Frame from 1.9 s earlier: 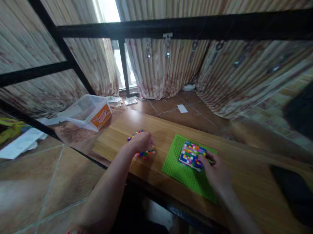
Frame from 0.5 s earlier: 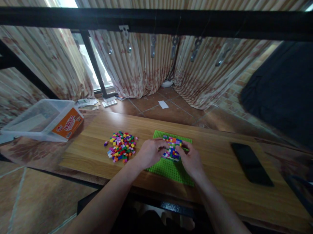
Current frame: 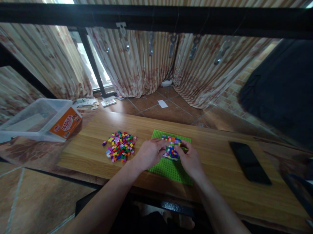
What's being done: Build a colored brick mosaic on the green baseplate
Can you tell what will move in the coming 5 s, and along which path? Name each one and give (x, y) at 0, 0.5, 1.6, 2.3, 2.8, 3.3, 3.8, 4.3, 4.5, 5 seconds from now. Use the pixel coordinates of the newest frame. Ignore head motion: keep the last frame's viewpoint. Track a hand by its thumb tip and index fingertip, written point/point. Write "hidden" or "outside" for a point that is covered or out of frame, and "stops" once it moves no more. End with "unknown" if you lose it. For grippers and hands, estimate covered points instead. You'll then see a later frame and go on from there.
small pink brick: (135, 138) (135, 138) (135, 138) (136, 138) (149, 137) hidden hidden hidden hidden hidden
left hand: (164, 150)/(168, 151) (165, 149)/(171, 146) (164, 148)/(170, 140) (132, 140)/(137, 140) (147, 139)/(150, 143) (164, 148)/(165, 151) (165, 149)/(164, 149) stops
right hand: (176, 145)/(178, 141) (175, 145)/(177, 141) (170, 147)/(178, 138) (175, 143)/(177, 140) (176, 143)/(178, 140) (176, 144)/(177, 140) (175, 144)/(177, 140) (175, 144)/(177, 139) (175, 144)/(177, 140) (168, 147)/(180, 138)

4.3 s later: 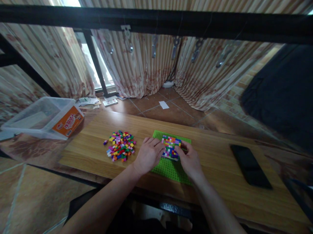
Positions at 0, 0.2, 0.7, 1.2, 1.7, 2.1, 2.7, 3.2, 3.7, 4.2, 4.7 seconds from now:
left hand: (165, 150)/(164, 151) (165, 149)/(164, 151) (165, 150)/(164, 149) (164, 149)/(163, 150) (160, 146)/(161, 147) (130, 142)/(134, 144) (137, 140)/(139, 144) (162, 148)/(164, 150) stops
right hand: (176, 145)/(177, 141) (175, 145)/(177, 141) (168, 147)/(181, 139) (167, 147)/(180, 138) (171, 146)/(180, 140) (172, 146)/(178, 141) (173, 146)/(178, 140) (172, 146)/(178, 140) (173, 146)/(179, 140) (167, 146)/(180, 138) (166, 145)/(180, 137)

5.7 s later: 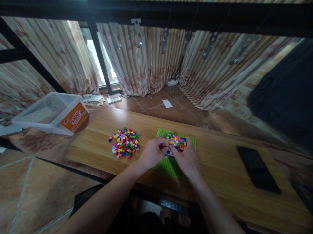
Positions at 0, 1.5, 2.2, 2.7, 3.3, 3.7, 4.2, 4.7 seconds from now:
small lime green brick: hidden hidden hidden hidden hidden (160, 139) (170, 146) (171, 147)
left hand: (167, 148)/(168, 151) (166, 148)/(169, 150) (166, 149)/(169, 150) (132, 134)/(134, 132) (133, 135)/(135, 136) (160, 140)/(161, 140) (172, 147)/(172, 143) (160, 142)/(161, 142)
right hand: (171, 145)/(185, 137) (171, 145)/(185, 137) (171, 145)/(185, 137) (171, 145)/(184, 137) (172, 145)/(185, 137) (188, 138)/(188, 135) (170, 150)/(169, 144) (171, 148)/(170, 144)

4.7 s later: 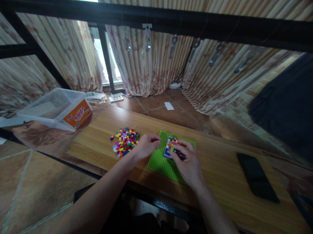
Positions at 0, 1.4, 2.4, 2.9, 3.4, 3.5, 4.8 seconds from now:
left hand: (161, 143)/(162, 143) (168, 150)/(168, 148) (156, 134)/(156, 135) (141, 123)/(141, 125) (143, 126)/(144, 127) (144, 127)/(145, 128) (169, 149)/(172, 141)
right hand: (172, 151)/(171, 147) (171, 149)/(171, 144) (164, 158)/(160, 154) (141, 156)/(140, 153) (138, 150)/(137, 152) (139, 151)/(137, 153) (174, 153)/(175, 149)

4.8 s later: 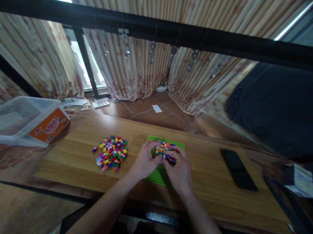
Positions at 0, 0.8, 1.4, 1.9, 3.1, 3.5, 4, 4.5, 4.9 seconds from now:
small yellow brick: hidden hidden hidden hidden (156, 154) (164, 154) stops
left hand: (158, 155)/(161, 146) (161, 156)/(162, 145) (161, 156)/(163, 147) (127, 141)/(128, 142) (156, 157)/(156, 158) (166, 155)/(166, 156) (166, 155)/(165, 162) (163, 163)/(168, 164) (162, 164)/(168, 165)
right hand: (164, 158)/(164, 154) (167, 156)/(168, 150) (167, 156)/(168, 150) (161, 163)/(169, 146) (169, 154)/(170, 146) (166, 158)/(164, 153) (168, 157)/(165, 154) (167, 159)/(163, 158) (167, 157)/(165, 156)

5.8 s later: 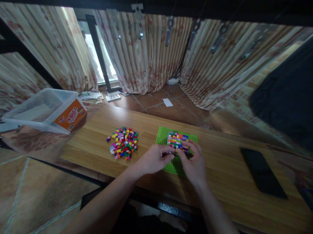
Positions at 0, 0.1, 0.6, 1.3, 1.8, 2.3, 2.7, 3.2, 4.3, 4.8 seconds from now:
small dark green brick: hidden hidden hidden hidden hidden (138, 142) (144, 143) (152, 144) (173, 147) hidden
left hand: (173, 158)/(180, 157) (174, 158)/(180, 157) (174, 158)/(179, 159) (130, 151)/(136, 152) (131, 148)/(135, 149) (132, 145)/(139, 145) (139, 146)/(143, 148) (150, 146)/(152, 149) (171, 148)/(174, 146) (170, 148)/(174, 147)
right hand: (179, 149)/(181, 143) (179, 149)/(181, 143) (179, 149)/(181, 141) (179, 148)/(179, 143) (179, 148)/(179, 143) (179, 148)/(179, 143) (180, 147)/(179, 142) (185, 145)/(180, 142) (180, 147)/(181, 141) (176, 145)/(185, 136)

